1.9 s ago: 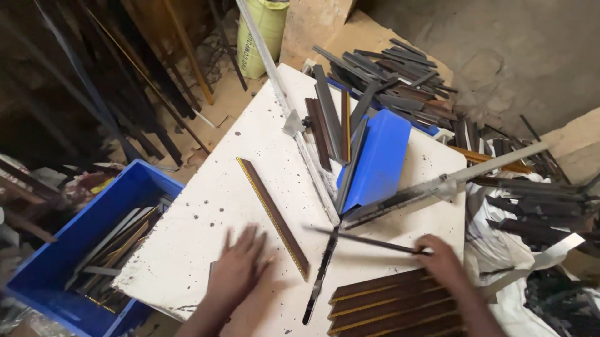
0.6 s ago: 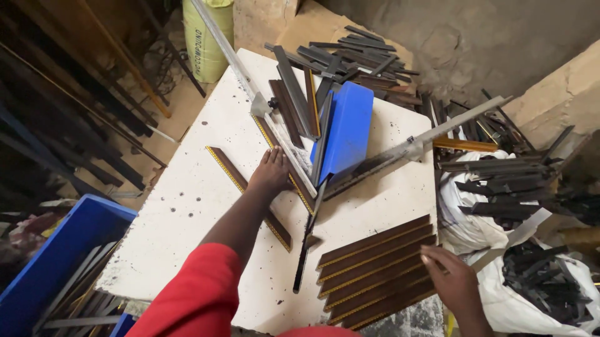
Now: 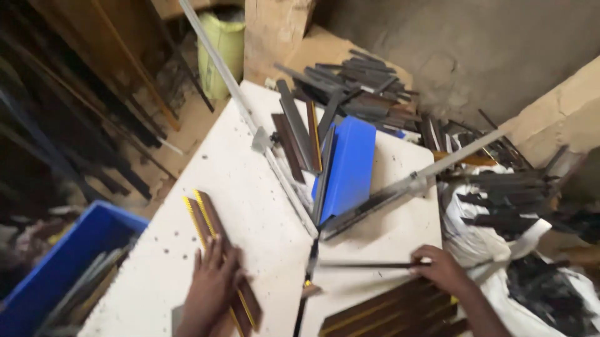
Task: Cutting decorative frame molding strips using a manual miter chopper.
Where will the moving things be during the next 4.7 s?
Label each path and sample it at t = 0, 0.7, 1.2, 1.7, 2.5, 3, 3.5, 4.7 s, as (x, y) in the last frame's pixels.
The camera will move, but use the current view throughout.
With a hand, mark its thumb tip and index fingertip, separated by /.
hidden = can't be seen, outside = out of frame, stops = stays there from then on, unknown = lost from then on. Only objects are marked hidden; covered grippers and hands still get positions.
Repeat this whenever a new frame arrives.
brown molding strip with gold trim: (228, 257) (219, 244) stops
brown molding strip with gold trim: (370, 265) (282, 212) (295, 196) (286, 208) (229, 243) stops
brown molding strip with gold trim: (377, 301) (377, 301) (377, 301) (377, 298) (291, 219) (292, 202) (290, 193) (228, 254)
brown molding strip with gold trim: (384, 315) (384, 315) (384, 315) (384, 315) (384, 315) (384, 315) (384, 315) (296, 201)
left hand: (247, 266)/(238, 239) (276, 215)/(275, 196) (293, 212)/(285, 178) (298, 226)/(286, 194) (287, 230)/(281, 209) (286, 215)/(280, 183) (294, 214)/(283, 177) (284, 209)/(289, 189)
right hand: (410, 270)/(410, 260) (409, 286)/(403, 276) (439, 304)/(437, 292) (419, 279)/(412, 261) (380, 284)/(378, 274) (430, 308)/(430, 297) (425, 286)/(417, 265) (424, 307)/(423, 298)

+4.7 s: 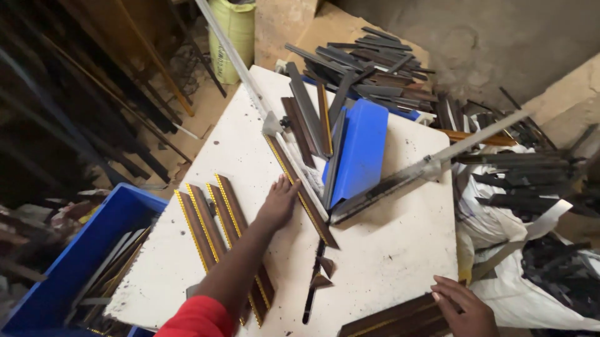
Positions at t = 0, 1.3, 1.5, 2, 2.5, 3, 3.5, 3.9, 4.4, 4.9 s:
brown molding strip with gold trim: (301, 192) (225, 230) (229, 252) stops
brown molding strip with gold trim: (389, 316) (319, 230) (296, 222) (304, 196) (294, 192) (243, 248) stops
brown molding strip with gold trim: (408, 327) (408, 327) (408, 327) (408, 327) (408, 327) (379, 271) (287, 206) (294, 194) (290, 184) (251, 229)
brown molding strip with gold trim: (429, 332) (429, 332) (429, 332) (429, 332) (429, 332) (429, 332) (429, 332) (429, 332) (429, 332) (393, 281)
left hand: (292, 199)/(296, 179) (288, 256)/(276, 228) (303, 230)/(292, 208) (308, 212)/(293, 169) (299, 202)/(287, 162) (251, 239)/(245, 218) (290, 208)/(283, 189) (297, 211)/(286, 172) (294, 199)/(286, 163) (267, 238)/(255, 217)
right hand: (435, 296)/(433, 287) (373, 254)/(376, 247) (372, 253)/(371, 243) (462, 313)/(458, 303) (448, 300)/(444, 282) (412, 287)/(415, 278) (400, 287)/(397, 276) (451, 317)/(450, 308) (452, 324)/(436, 295) (429, 295)/(427, 276)

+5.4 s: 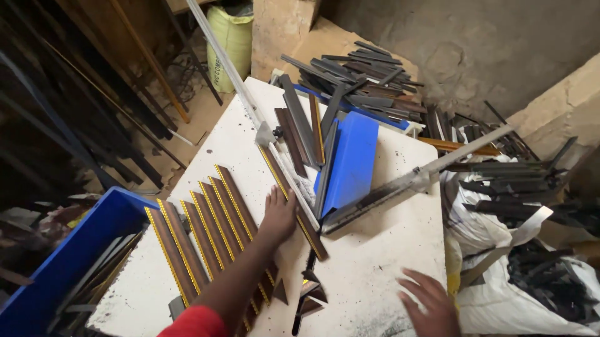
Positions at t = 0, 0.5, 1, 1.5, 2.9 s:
brown molding strip with gold trim: (173, 266) (173, 266) (173, 266) (167, 305) (175, 276)
brown molding strip with gold trim: (187, 258) (187, 258) (187, 258) (180, 290) (186, 269)
brown molding strip with gold trim: (292, 202) (290, 196) (286, 189) (263, 212) (263, 212)
bunch of triangular molding offcuts: (311, 294) (311, 294) (311, 294) (311, 294) (373, 269)
left hand: (294, 209)/(288, 191) (298, 219)/(287, 177) (294, 214)/(286, 174) (171, 225)/(166, 202) (165, 317)/(168, 295)
right hand: (400, 296)/(400, 282) (444, 323)/(445, 309) (448, 334)/(449, 319) (413, 326)/(409, 314) (357, 273)/(363, 259)

